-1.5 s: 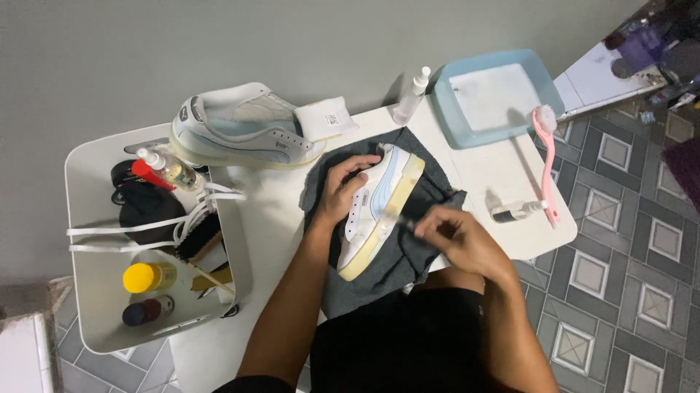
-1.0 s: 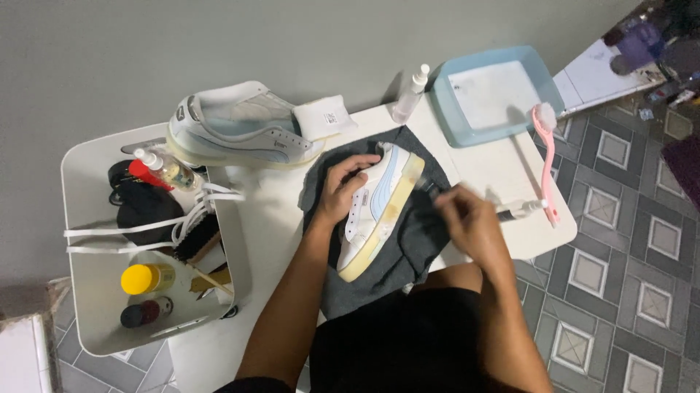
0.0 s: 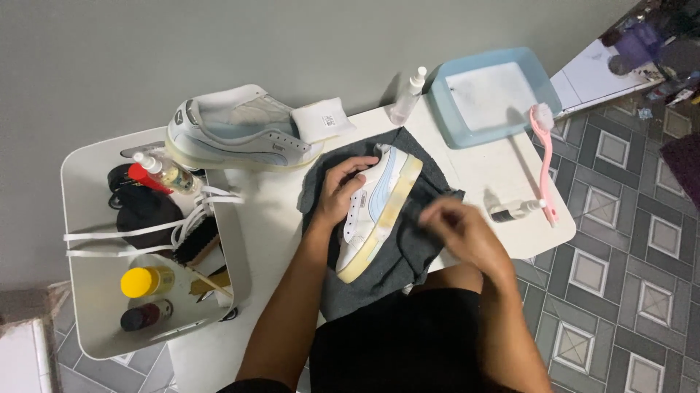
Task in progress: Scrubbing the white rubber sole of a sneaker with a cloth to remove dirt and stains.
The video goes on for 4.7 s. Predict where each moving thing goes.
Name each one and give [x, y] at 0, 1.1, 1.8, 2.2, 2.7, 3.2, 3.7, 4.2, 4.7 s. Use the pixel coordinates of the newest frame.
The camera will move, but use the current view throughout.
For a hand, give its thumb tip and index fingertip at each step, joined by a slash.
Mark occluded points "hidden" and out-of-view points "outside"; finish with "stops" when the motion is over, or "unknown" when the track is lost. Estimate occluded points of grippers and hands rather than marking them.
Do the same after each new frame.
white toothbrush: [431, 221] [412, 231] [437, 196] [414, 235] [437, 208] [442, 193] [429, 216] [412, 232] [433, 211]
right hand: [428, 218]/[419, 216] [413, 236]/[411, 236] [436, 203]/[433, 202] [412, 240]/[408, 239] [434, 210]/[426, 206] [442, 201]/[441, 202] [428, 219]/[420, 218] [413, 238]/[412, 237] [426, 215]/[421, 211]

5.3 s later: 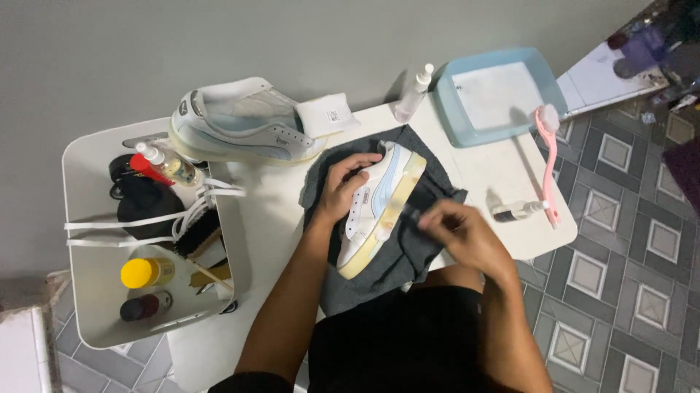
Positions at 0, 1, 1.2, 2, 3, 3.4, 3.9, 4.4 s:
white toothbrush: [424, 222] [441, 196] [413, 232] [419, 226] [443, 193] [434, 207] [443, 192] [438, 204]
right hand: [422, 225]/[418, 220] [440, 201]/[433, 199] [416, 237]/[413, 237] [420, 234]/[415, 232] [441, 199]/[434, 195] [431, 214]/[423, 211] [438, 197]/[438, 198] [431, 205]/[424, 203]

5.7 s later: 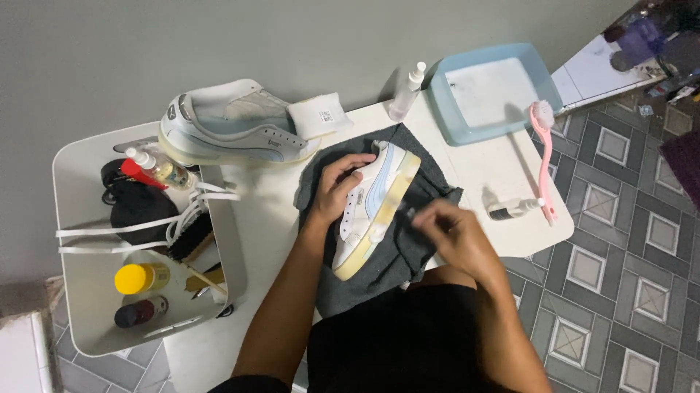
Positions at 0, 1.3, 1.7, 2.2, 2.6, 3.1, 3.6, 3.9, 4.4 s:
white sneaker with blue stripe and stained sole: [374, 207] [373, 208] [374, 208] [375, 206] [373, 207] [374, 208] [395, 188] [401, 187] [384, 206]
white toothbrush: [418, 218] [432, 198] [463, 177] [463, 170] stops
small clear spray bottle with black label: [514, 209] [514, 209] [514, 209] [514, 209] [505, 189] [432, 142] [140, 274] [163, 280] [160, 300]
left hand: [361, 170]/[373, 156] [360, 173]/[373, 159] [361, 172]/[373, 157] [361, 170]/[373, 155] [359, 172]/[372, 158] [363, 177]/[373, 160] [343, 173]/[345, 158] [334, 173]/[338, 156] [370, 169]/[384, 150]
right hand: [416, 222]/[411, 223] [429, 205]/[422, 202] [469, 190]/[463, 178] [482, 218]/[489, 220] [491, 191]/[509, 187] [425, 146]/[448, 117] [152, 277]/[141, 260] [150, 297]/[143, 280] [373, 237]/[368, 212]

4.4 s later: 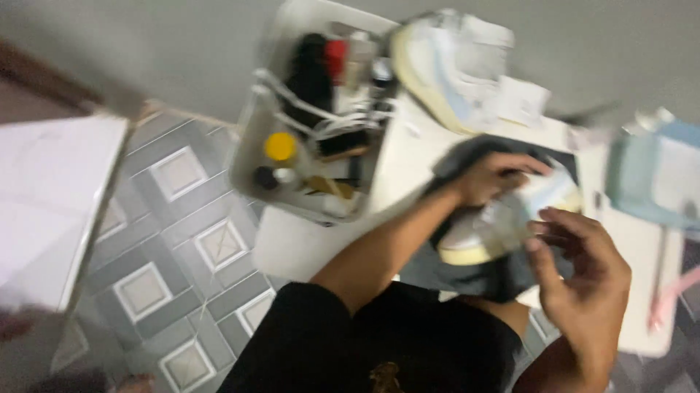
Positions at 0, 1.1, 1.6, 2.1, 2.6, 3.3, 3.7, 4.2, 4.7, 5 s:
dark grey cloth: [498, 267] [498, 255] [518, 249] [543, 259] [526, 237] [537, 241] [536, 242] [538, 233] [542, 255] [524, 253]
right hand: [528, 239]/[543, 215] [550, 203]/[556, 206] [560, 246]/[620, 250] [512, 291]/[516, 295] [557, 217]/[557, 224] [553, 227]/[551, 235] [554, 225]/[553, 231] [515, 239]/[520, 243] [516, 283]/[516, 288] [516, 262]/[533, 279]

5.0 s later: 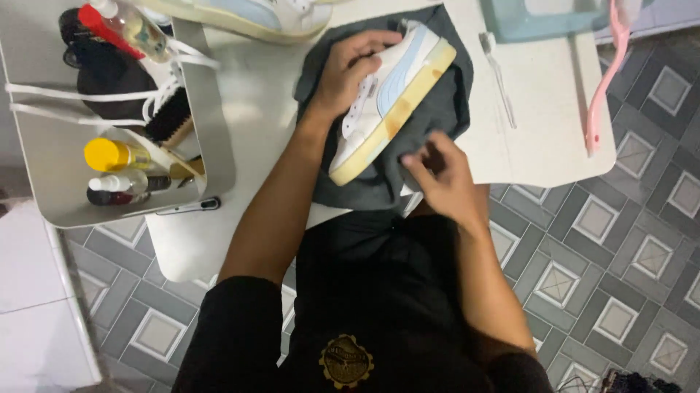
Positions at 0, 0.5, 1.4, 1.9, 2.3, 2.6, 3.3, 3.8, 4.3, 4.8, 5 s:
white sneaker with blue stripe and stained sole: [390, 100] [391, 102] [391, 102] [385, 100] [384, 99] [372, 102] [367, 100] [378, 103] [375, 105] [382, 106] [379, 92]
dark grey cloth: [402, 142] [413, 128] [417, 135] [412, 109] [419, 105] [407, 96] [399, 96] [414, 101] [410, 114] [417, 118] [390, 107]
right hand: [406, 154]/[427, 163] [404, 139]/[419, 150] [432, 143]/[428, 139] [414, 126]/[418, 93] [434, 114]/[437, 68] [400, 159]/[383, 142] [400, 168]/[376, 153] [421, 117]/[416, 81] [436, 109]/[429, 57] [438, 111]/[431, 83] [398, 154]/[374, 139]

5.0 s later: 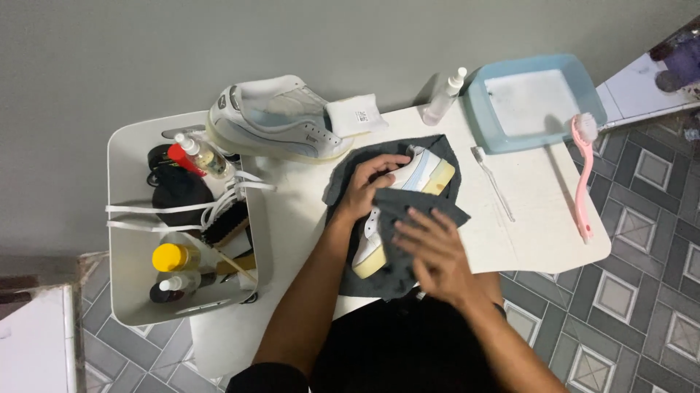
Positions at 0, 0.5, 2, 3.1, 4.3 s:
dark grey cloth: [405, 216] [412, 213] [431, 222] [416, 209] [432, 224]
right hand: [414, 253]/[393, 241] [429, 238]/[411, 218] [452, 211]/[442, 181] [415, 257]/[394, 247] [464, 207]/[454, 190]

